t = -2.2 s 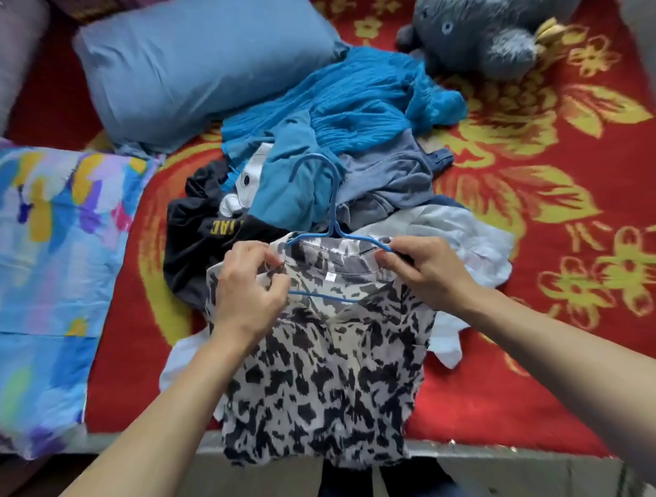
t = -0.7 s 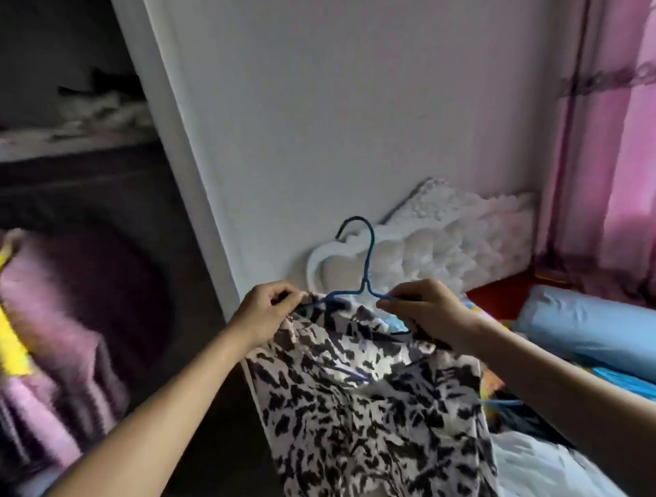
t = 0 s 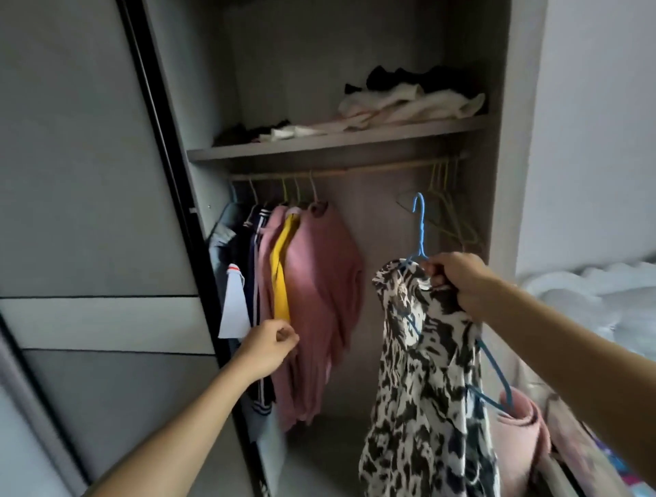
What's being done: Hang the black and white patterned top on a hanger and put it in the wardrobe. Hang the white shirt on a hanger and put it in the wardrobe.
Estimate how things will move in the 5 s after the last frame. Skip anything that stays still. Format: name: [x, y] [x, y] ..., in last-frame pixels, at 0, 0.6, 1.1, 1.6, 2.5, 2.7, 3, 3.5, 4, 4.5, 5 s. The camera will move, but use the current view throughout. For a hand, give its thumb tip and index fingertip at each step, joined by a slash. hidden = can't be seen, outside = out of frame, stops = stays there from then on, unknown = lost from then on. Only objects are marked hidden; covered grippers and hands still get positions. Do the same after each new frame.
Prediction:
black and white patterned top: [428, 384] [353, 279] [333, 270] [330, 258] [330, 258] [330, 258] [330, 258] [330, 258] hidden hidden hidden
blue hanger: [422, 258] [340, 192] [320, 215] [319, 209] [319, 209] [319, 209] [319, 209] hidden hidden hidden hidden
green hanger: hidden [432, 191] [432, 191] [432, 191] [427, 190] [415, 177] [391, 200] [464, 351] outside hidden hidden
left hand: [300, 334]/[298, 340] [283, 256]/[280, 254] [287, 227]/[289, 226] [363, 220]/[365, 221] [356, 220]/[356, 223] [348, 220]/[349, 224] [345, 223]/[347, 226] [415, 308]/[413, 309] outside outside unknown
right hand: [429, 268]/[425, 269] [347, 190]/[340, 189] [322, 208]/[320, 211] [424, 195]/[432, 190] [431, 199]/[442, 195] [418, 180]/[430, 184] [392, 202]/[396, 206] [468, 356]/[471, 366] outside unknown

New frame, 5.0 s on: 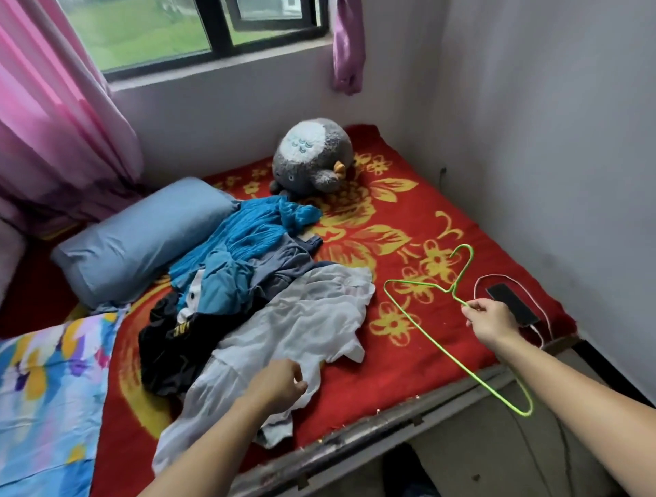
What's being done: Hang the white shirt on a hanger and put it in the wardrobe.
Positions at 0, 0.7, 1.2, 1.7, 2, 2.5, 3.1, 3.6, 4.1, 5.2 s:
white shirt: [277, 343] [277, 343] [311, 345] [312, 346] [312, 342] [295, 345] [251, 365] [190, 387] [286, 365] [329, 381]
green hanger: [449, 299] [409, 298] stops
left hand: [307, 380]/[302, 379] [321, 310]/[319, 314] [319, 287]/[321, 280] [312, 282]/[311, 281] [323, 281]/[320, 283] [293, 310]/[290, 309] [131, 383]/[134, 392] outside [187, 292]/[145, 312] [299, 305]/[298, 314]
right hand: [463, 307]/[463, 313] [414, 297]/[413, 298] [353, 283]/[353, 281] [352, 283]/[351, 283] [363, 274]/[362, 277] [349, 265]/[353, 264] [279, 274]/[277, 268] [253, 114]/[229, 103] [327, 199]/[326, 201] [405, 292]/[420, 301]

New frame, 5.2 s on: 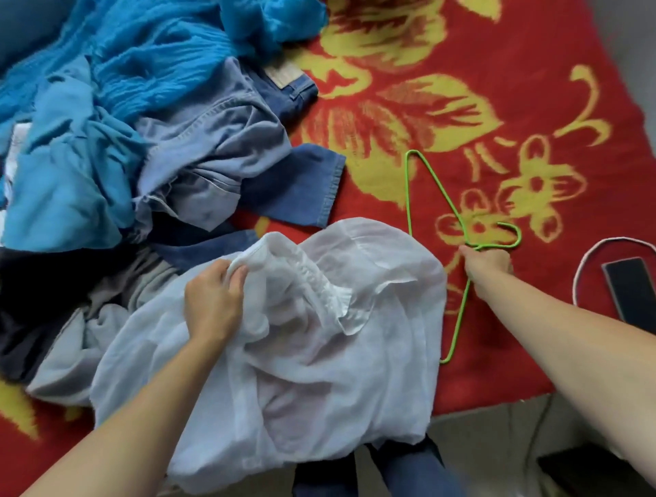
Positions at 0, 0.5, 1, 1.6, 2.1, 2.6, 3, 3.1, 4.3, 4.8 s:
white shirt: [292, 354] [302, 342] [282, 355] [266, 374] [247, 377] [199, 434] outside hidden hidden hidden
green hanger: [463, 248] [416, 115] [259, 249] [222, 293] [199, 258] [158, 271] outside hidden hidden hidden
left hand: [241, 264]/[237, 281] [204, 227]/[208, 230] [223, 242]/[220, 253] [186, 303]/[158, 308] [173, 264]/[143, 291] [130, 275]/[104, 308] outside unknown
right hand: [458, 245]/[477, 261] [417, 92]/[435, 138] [258, 254]/[263, 261] [292, 281]/[294, 272] [359, 245]/[350, 255] [114, 241]/[145, 236] outside unknown

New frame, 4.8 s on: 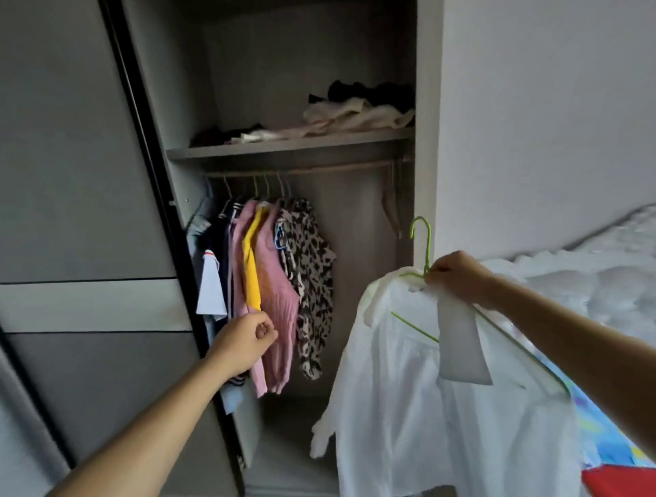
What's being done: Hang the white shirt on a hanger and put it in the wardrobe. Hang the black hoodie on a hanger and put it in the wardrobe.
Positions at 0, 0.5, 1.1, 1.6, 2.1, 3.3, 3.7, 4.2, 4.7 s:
white shirt: [451, 400] [362, 315] [317, 254] [333, 298] [333, 298] [333, 298] hidden hidden hidden
green hanger: [426, 277] [346, 218] [305, 184] [298, 191] [298, 191] hidden hidden hidden hidden
pink hanger: hidden hidden hidden [362, 183] [376, 186] [411, 345] outside outside hidden
left hand: [275, 334]/[271, 339] [258, 279]/[255, 282] [248, 234]/[247, 234] [284, 197]/[286, 198] [343, 213]/[342, 213] [384, 300]/[383, 299] [497, 437]/[489, 433] outside outside
right hand: [433, 281]/[436, 291] [344, 222]/[351, 222] [302, 185]/[311, 184] [331, 194]/[336, 198] [394, 199]/[402, 203] [426, 357]/[427, 362] outside outside unknown

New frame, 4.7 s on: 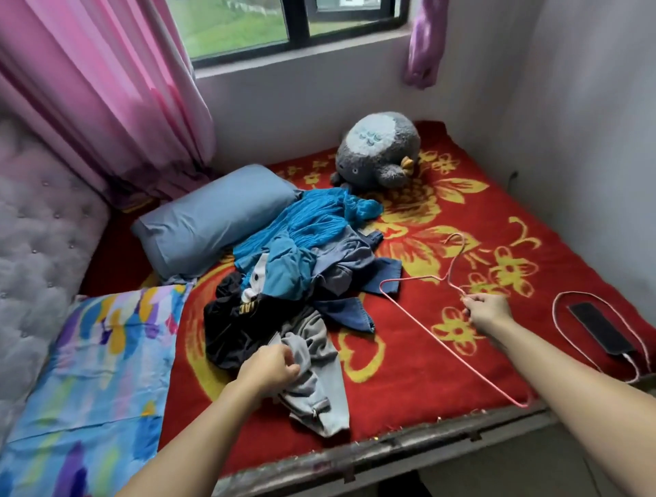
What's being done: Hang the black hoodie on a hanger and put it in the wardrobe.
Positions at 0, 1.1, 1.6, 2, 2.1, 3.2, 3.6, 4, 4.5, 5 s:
pink hanger: [445, 287] [422, 300] stops
black hoodie with blue sleeve: [256, 297] [263, 292] [272, 309] [290, 316] [288, 315] [302, 323] [308, 324] [301, 324] [299, 364] outside
left hand: [297, 367]/[292, 372] [284, 291]/[277, 290] [302, 337]/[302, 336] [296, 346]/[292, 337] [292, 342]/[292, 342] [280, 315]/[275, 308] [285, 326]/[288, 329] [266, 345]/[267, 332] [188, 413]/[200, 411] outside
right hand: [465, 301]/[461, 307] [374, 285]/[374, 290] [316, 283]/[315, 283] [371, 316]/[369, 312] [347, 307]/[343, 301] [328, 329]/[332, 315] [340, 300]/[344, 306] [344, 322]/[345, 304] [385, 315]/[365, 317] [474, 217]/[437, 236]

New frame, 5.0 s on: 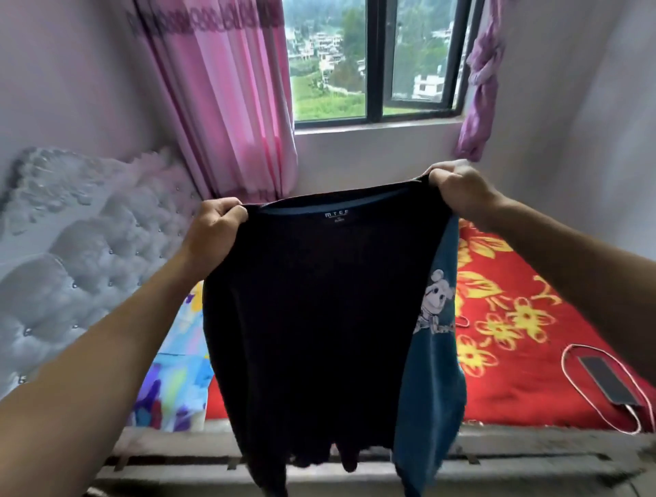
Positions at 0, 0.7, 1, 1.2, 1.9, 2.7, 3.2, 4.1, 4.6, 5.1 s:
pink hanger: [461, 323] [461, 323] [461, 323] [461, 323] [436, 306] [395, 274] [387, 273] [349, 296] [328, 301] [322, 302]
black hoodie with blue sleeve: [333, 333] [365, 340] [371, 329] [369, 332] [363, 347] [360, 337] [355, 333] [350, 332] [350, 328] [350, 345]
left hand: [244, 213]/[240, 229] [310, 289]/[307, 297] [326, 289]/[323, 293] [327, 288]/[328, 293] [331, 308]/[330, 315] [319, 293]/[322, 296] [317, 291]/[319, 294] [324, 297]/[328, 296] [330, 296]/[333, 296] [329, 306]/[331, 305]
right hand: [430, 177]/[421, 192] [418, 288]/[419, 290] [403, 295]/[406, 292] [397, 302]/[398, 302] [431, 295]/[428, 302] [385, 267]/[389, 274] [379, 267]/[382, 273] [348, 294]/[347, 297] [354, 301]/[352, 300] [387, 324]/[386, 324]

